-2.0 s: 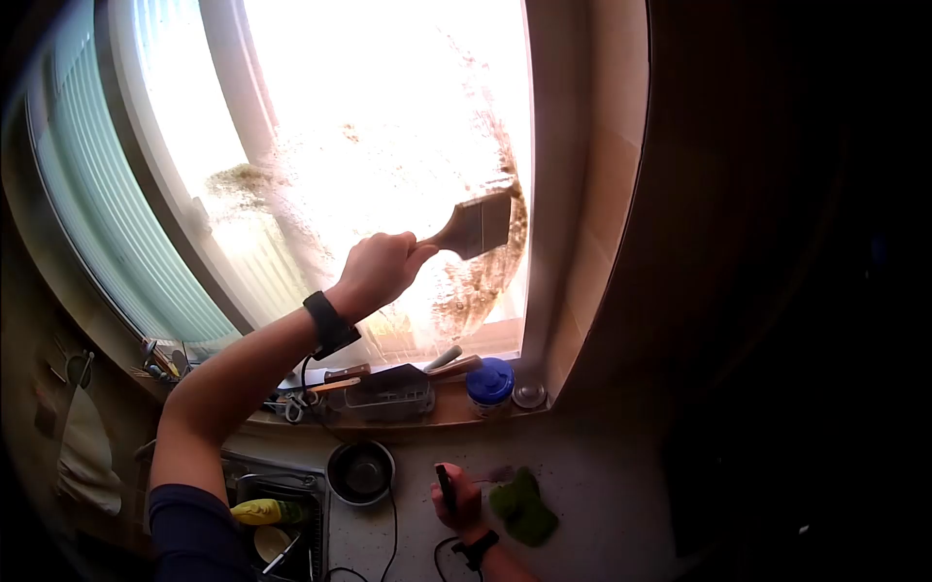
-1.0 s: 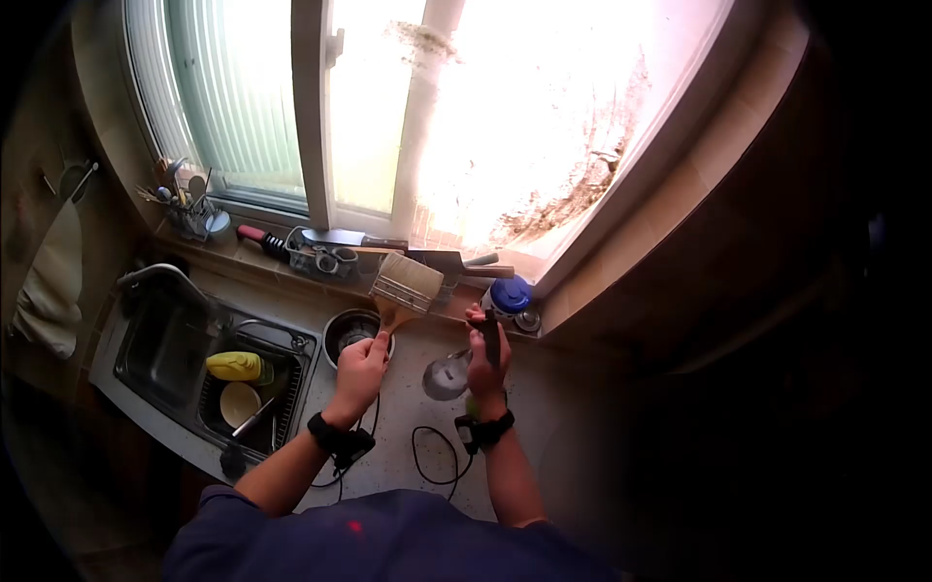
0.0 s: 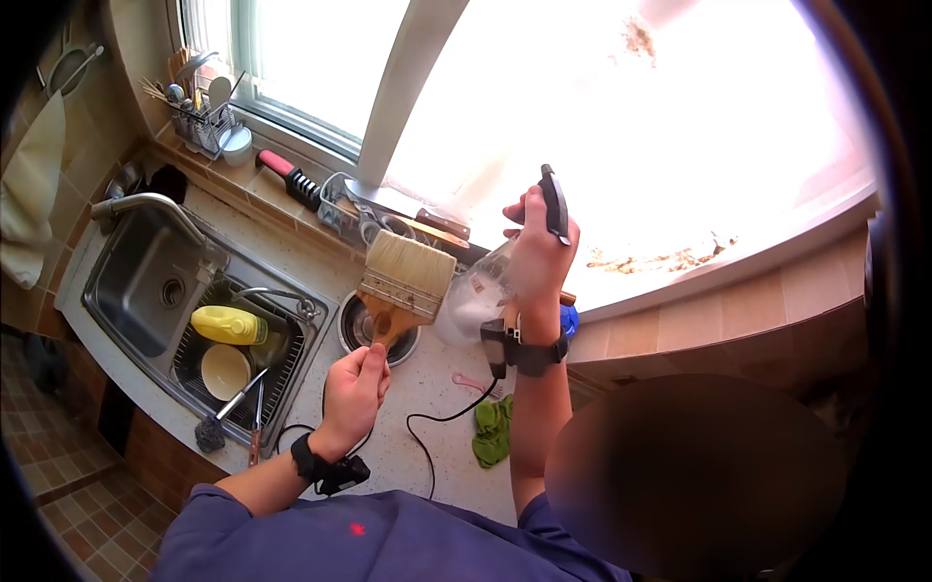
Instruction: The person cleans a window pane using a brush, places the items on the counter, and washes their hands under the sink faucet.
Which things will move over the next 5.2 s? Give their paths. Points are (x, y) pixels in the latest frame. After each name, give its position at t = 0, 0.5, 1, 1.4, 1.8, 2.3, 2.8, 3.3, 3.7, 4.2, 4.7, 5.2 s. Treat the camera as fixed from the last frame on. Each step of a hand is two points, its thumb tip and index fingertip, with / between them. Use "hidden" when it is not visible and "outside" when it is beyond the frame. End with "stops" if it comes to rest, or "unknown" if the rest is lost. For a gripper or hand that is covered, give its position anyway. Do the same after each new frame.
wide wooden-handled paintbrush: (399, 297) (372, 301) (412, 319) (475, 314) (661, 217) (571, 75) (543, 118) (506, 184) (482, 112) (496, 170) (544, 67) (618, 188)
clear spray bottle with black trigger: (488, 285) (524, 303) (572, 348) (556, 388) (496, 409) (486, 406) (476, 401) (469, 398) (469, 399) (469, 397) (473, 400) (478, 403)
left hand: (375, 345)/(384, 376) (352, 344)/(361, 378) (392, 362)/(395, 393) (447, 355)/(443, 385) (637, 224)/(593, 230) (555, 146)/(526, 152) (505, 136)/(481, 144) (479, 187)/(451, 190) (461, 137)/(436, 153) (466, 176)/(437, 180) (521, 98)/(497, 119) (590, 181)/(559, 182)
right hand: (538, 191)/(522, 195) (599, 250)/(587, 241) (633, 307)/(622, 301) (588, 351)/(584, 343) (494, 388)/(506, 379) (484, 392)/(496, 380) (484, 385)/(493, 372) (483, 385)/(487, 368) (479, 383)/(488, 368) (482, 381)/(487, 366) (480, 384)/(490, 370) (484, 387)/(494, 374)

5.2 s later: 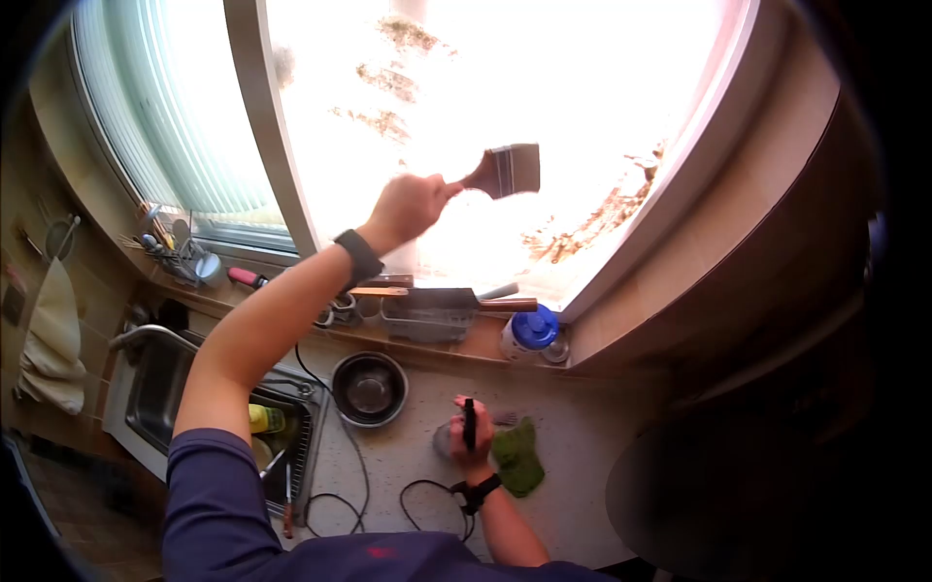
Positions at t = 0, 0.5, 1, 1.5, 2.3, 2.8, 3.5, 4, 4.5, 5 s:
wide wooden-handled paintbrush: (492, 173) (515, 122) (545, 71) (494, 128) (568, 81) (571, 92) (583, 204) (564, 163) (532, 233) (462, 310)
clear spray bottle with black trigger: (454, 435) (458, 439) (464, 435) (565, 333) (536, 390) (474, 450) (473, 456) (483, 461) (476, 460) (470, 458)
left hand: (456, 183)/(432, 199) (484, 143)/(461, 164) (521, 103)/(495, 131) (473, 166)/(451, 197) (555, 111)/(523, 144) (552, 120)/(521, 141) (564, 212)/(531, 210) (549, 199)/(521, 207) (511, 251)/(497, 250) (461, 338)/(463, 382)
right hand: (458, 418)/(462, 403) (458, 421)/(464, 406) (461, 414)/(467, 401) (623, 263)/(614, 246) (549, 328)/(546, 325) (477, 424)/(475, 416) (473, 438)/(474, 427) (472, 448)/(477, 436) stops

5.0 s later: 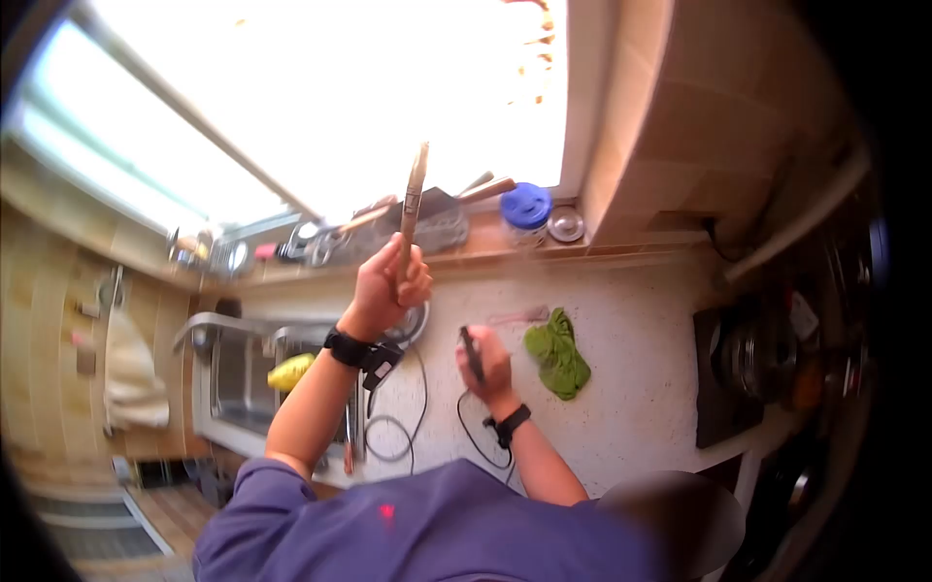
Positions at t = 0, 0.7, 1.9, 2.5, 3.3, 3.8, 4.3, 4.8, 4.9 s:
wide wooden-handled paintbrush: (412, 208) (409, 385) (429, 397) stops
clear spray bottle with black trigger: (472, 359) (477, 380) (483, 392) (482, 395) (479, 402) stops
left hand: (400, 232)/(408, 274) (386, 425)/(411, 428) (418, 462)/(425, 454) (283, 576)/(288, 557) (216, 572)/(239, 562) outside/(292, 579) (338, 524)/(343, 525) (348, 567)/(346, 572) (350, 551)/(348, 557)
right hand: (465, 343)/(472, 328) (473, 349)/(470, 341) (474, 362)/(479, 343) (474, 387)/(508, 357) (415, 495)/(439, 483) (417, 560)/(440, 548) (448, 503)/(465, 483) (402, 430)/(414, 417) (391, 399)/(404, 391)

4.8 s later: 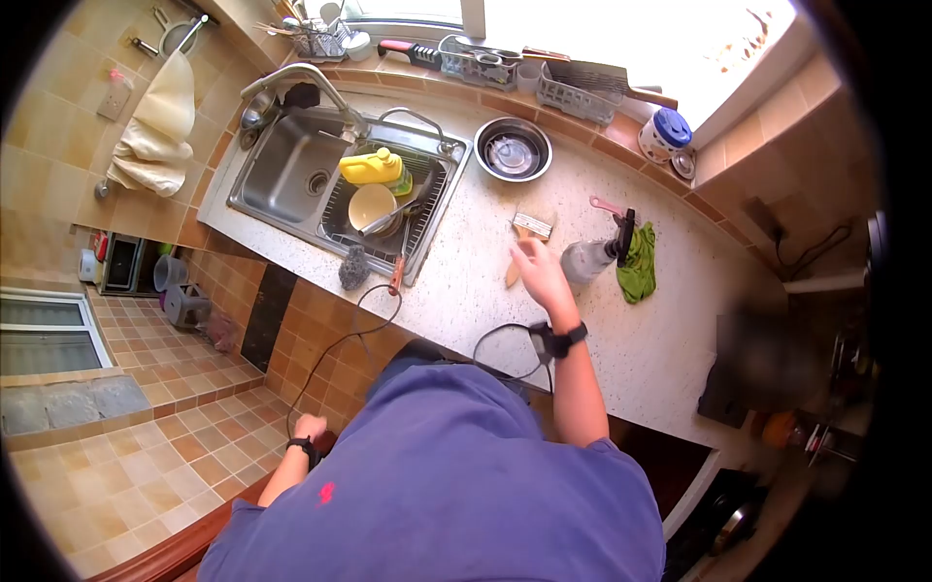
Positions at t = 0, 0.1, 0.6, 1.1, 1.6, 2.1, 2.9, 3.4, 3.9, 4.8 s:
left hand: (324, 418)/(315, 424) (331, 399)/(324, 406) (326, 328)/(329, 335) (331, 314)/(331, 322) (336, 314)/(337, 322) (320, 315)/(317, 325) (396, 145)/(406, 118) (389, 163)/(402, 135) (383, 158)/(397, 134) (397, 163)/(404, 138)
right hand: (514, 248)/(521, 244) (500, 219)/(507, 221) (519, 176)/(517, 175) (547, 182)/(556, 181) (509, 146)/(508, 150) (492, 114)/(486, 99) (419, 137)/(399, 117) (361, 176)/(339, 153) (368, 167)/(348, 148) (375, 184)/(357, 165)

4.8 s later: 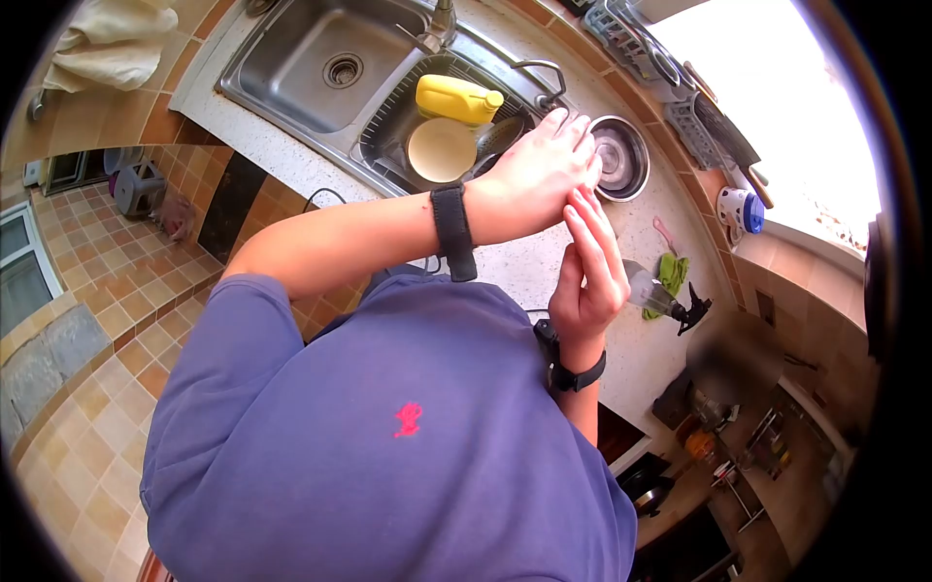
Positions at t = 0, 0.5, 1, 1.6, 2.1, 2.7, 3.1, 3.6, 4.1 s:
left hand: (576, 184)/(593, 151) (571, 207)/(585, 187) (552, 232)/(589, 206) (556, 242)/(589, 218) (552, 220)/(570, 203) (556, 206)/(566, 194) (584, 224)/(615, 207) (573, 232)/(570, 228) (624, 101)/(665, 172)
right hand: (576, 241)/(568, 207) (483, 263)/(461, 231) (569, 222)/(561, 187) (545, 241)/(534, 205) (637, 175)/(633, 168) (616, 149)/(622, 138) (568, 198)/(558, 169) (608, 221)/(598, 198) (685, 272)/(676, 217)

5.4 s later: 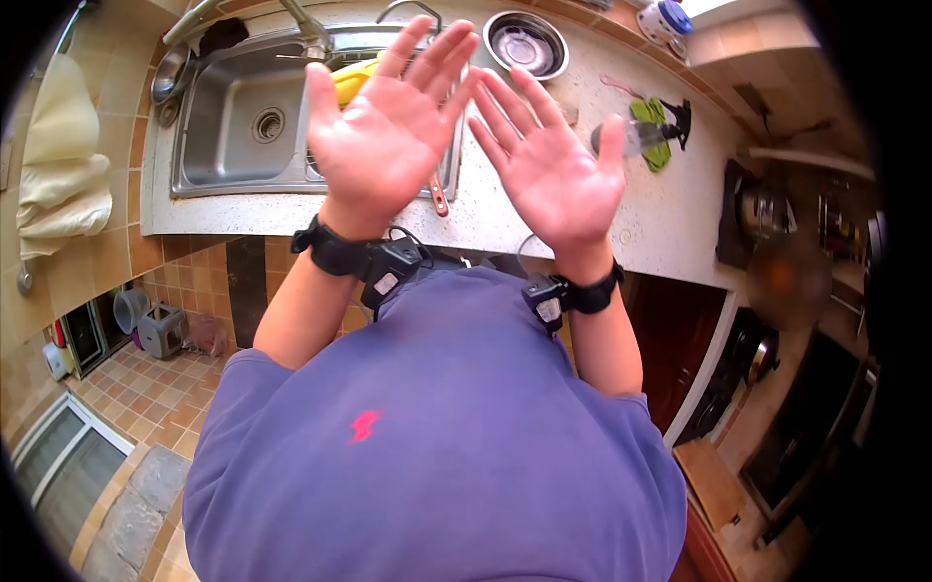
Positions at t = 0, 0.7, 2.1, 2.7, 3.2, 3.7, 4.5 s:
left hand: (307, 61)/(433, 18) (309, 235)/(324, 191) (256, 57)/(261, 51) (209, 48)/(232, 39) (229, 47)/(245, 45) (247, 108)/(261, 113) (207, 71)/(231, 63)
right hand: (627, 110)/(514, 69) (423, 203)/(382, 203) (278, 87)/(285, 68) (226, 44)/(223, 59) (231, 49)/(243, 49) (292, 54)/(298, 52) (244, 48)/(246, 50)

